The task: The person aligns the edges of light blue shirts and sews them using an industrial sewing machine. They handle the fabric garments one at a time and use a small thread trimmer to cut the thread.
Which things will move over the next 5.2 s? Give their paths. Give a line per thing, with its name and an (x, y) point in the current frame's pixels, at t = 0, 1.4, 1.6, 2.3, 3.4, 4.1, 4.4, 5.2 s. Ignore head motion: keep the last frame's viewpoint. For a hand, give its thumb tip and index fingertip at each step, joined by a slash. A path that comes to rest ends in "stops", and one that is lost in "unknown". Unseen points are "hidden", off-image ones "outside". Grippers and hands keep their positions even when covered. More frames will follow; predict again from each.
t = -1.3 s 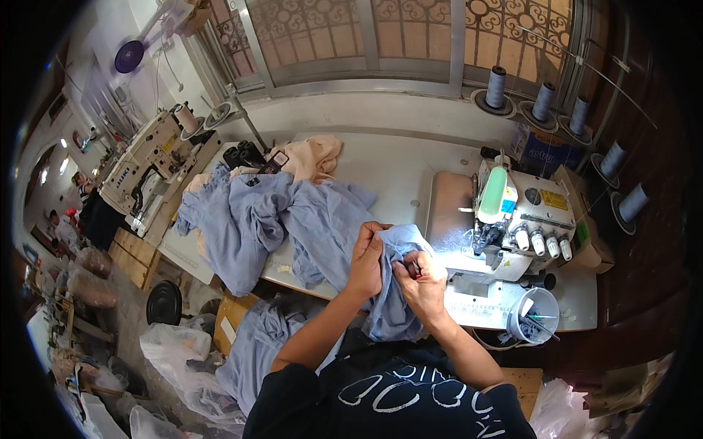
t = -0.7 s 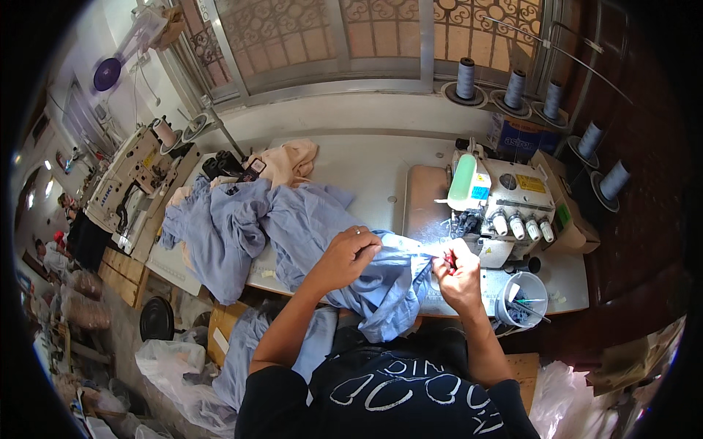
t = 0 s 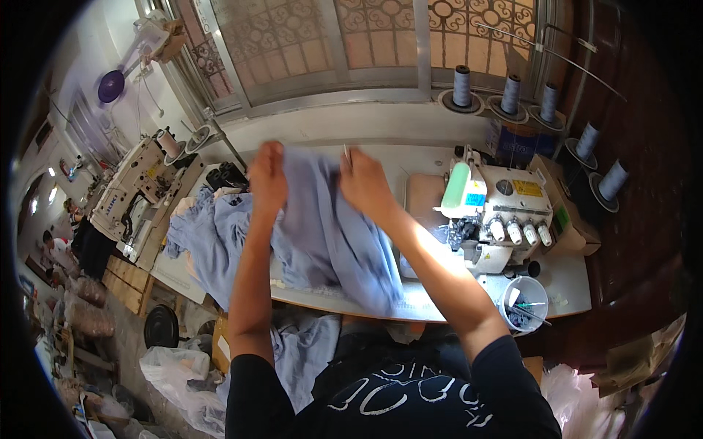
light blue shirt: (330, 230) (351, 250) (355, 248) (360, 247) stops
red-handled thread snips: (347, 154) (435, 274) (444, 276) hidden hidden hidden hidden hidden
left hand: (276, 149)/(278, 147) (409, 247)/(405, 242) (422, 245)/(418, 242) (439, 237)/(434, 233) (437, 235)/(434, 230) (442, 269)/(442, 261) (444, 260)/(442, 257) (440, 262)/(438, 257)
right hand: (342, 157)/(345, 161) (418, 275)/(421, 274) (425, 274)/(425, 270) (444, 284)/(443, 285) (454, 288)/(452, 290) (450, 288)/(447, 292) stops

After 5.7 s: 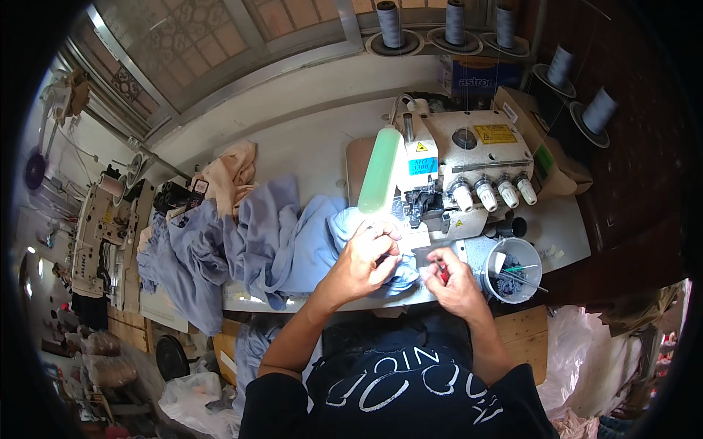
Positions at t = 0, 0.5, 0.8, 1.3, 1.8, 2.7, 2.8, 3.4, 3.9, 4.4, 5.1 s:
light blue shirt: (305, 241) (304, 241) (304, 240) (304, 241) (305, 232) (302, 236) (300, 235) (302, 242) (296, 247) stops
red-handled thread snips: (438, 271) (436, 247) (415, 246) (487, 262) (514, 275) (534, 255) (546, 235) (543, 242) stops
green-handled seam ripper: (515, 269) (515, 269) (515, 269) (515, 269) (515, 269) (515, 269) (515, 269) (515, 269) (509, 269) (404, 278) (413, 272)
left hand: (396, 261)/(393, 254) (395, 264)/(397, 256) (392, 263)/(396, 254) (381, 248)/(384, 236) (364, 261)/(361, 252) (341, 255)/(345, 262) (337, 258)/(342, 264) (356, 271)/(362, 272) (368, 273)/(379, 269) stops
right hand: (428, 276)/(429, 262) (435, 264)/(436, 237) (428, 258)/(427, 242) (471, 272)/(481, 257) (522, 277)/(519, 270) (536, 263)/(535, 246) (544, 253)/(543, 237) (542, 255)/(540, 242) (526, 275)/(519, 264) (389, 289)/(393, 280) (410, 279)/(404, 272)

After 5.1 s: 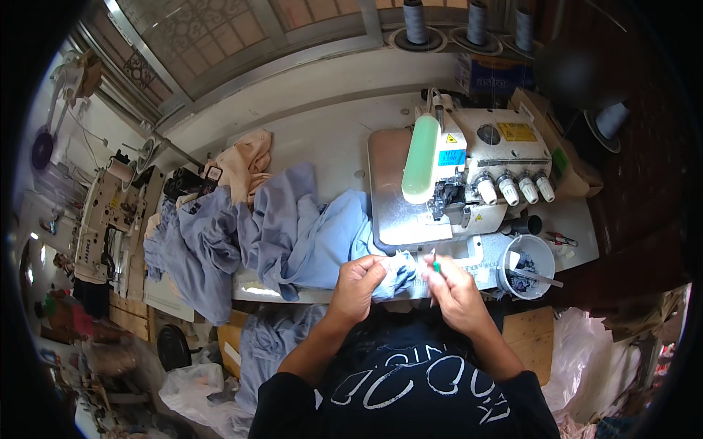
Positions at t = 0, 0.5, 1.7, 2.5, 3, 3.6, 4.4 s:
green-handled seam ripper: (436, 264) (422, 284) (405, 261) (415, 253) (405, 285) stops
left hand: (387, 265)/(397, 262) (394, 265)/(405, 262) (382, 276)/(390, 262) (376, 268)/(375, 264) (375, 270)/(374, 265) (379, 273)/(378, 268) (380, 272)/(380, 268)
right hand: (432, 272)/(425, 265) (426, 290)/(417, 292) (398, 270)/(394, 273) (407, 261)/(401, 254) (404, 295)/(395, 293) stops

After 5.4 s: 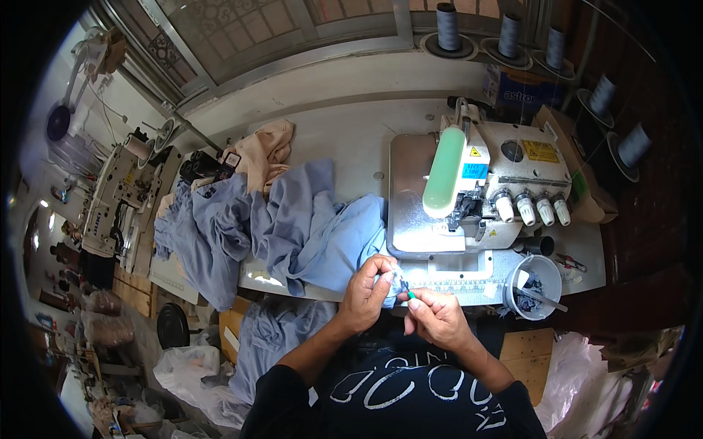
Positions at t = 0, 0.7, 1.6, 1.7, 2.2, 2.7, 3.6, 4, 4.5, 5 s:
green-handled seam ripper: (411, 293) (415, 292) (408, 290) (406, 291) (407, 288) (411, 282) (424, 273) (427, 270) (419, 294) (417, 292)
left hand: (389, 275)/(389, 273) (391, 278)/(392, 277) (388, 274)/(395, 270) (388, 274)/(396, 270) (388, 274)/(396, 271) (396, 279)/(401, 274) stops
right hand: (412, 303)/(399, 301) (419, 300)/(401, 293) (406, 301)/(399, 283) (405, 301)/(399, 282) (407, 299)/(400, 280) (410, 289)/(397, 287) (414, 269)/(412, 273) (413, 272)/(410, 273) (423, 298)/(412, 297) (420, 298)/(409, 296)

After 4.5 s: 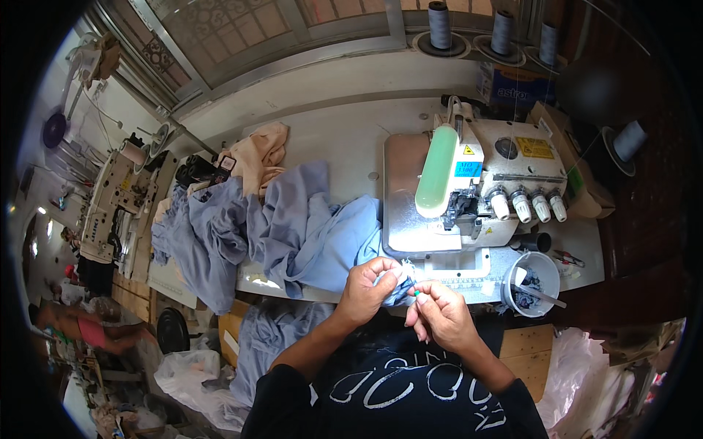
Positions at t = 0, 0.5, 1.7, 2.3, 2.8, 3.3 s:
green-handled seam ripper: (416, 293) (413, 292) (413, 281) (422, 277) (440, 275) (421, 272)
right hand: (420, 298)/(409, 296) (416, 297)/(406, 296) (419, 283)/(410, 282) (411, 279)/(410, 278) (419, 283)/(421, 274) (410, 282)/(406, 277)

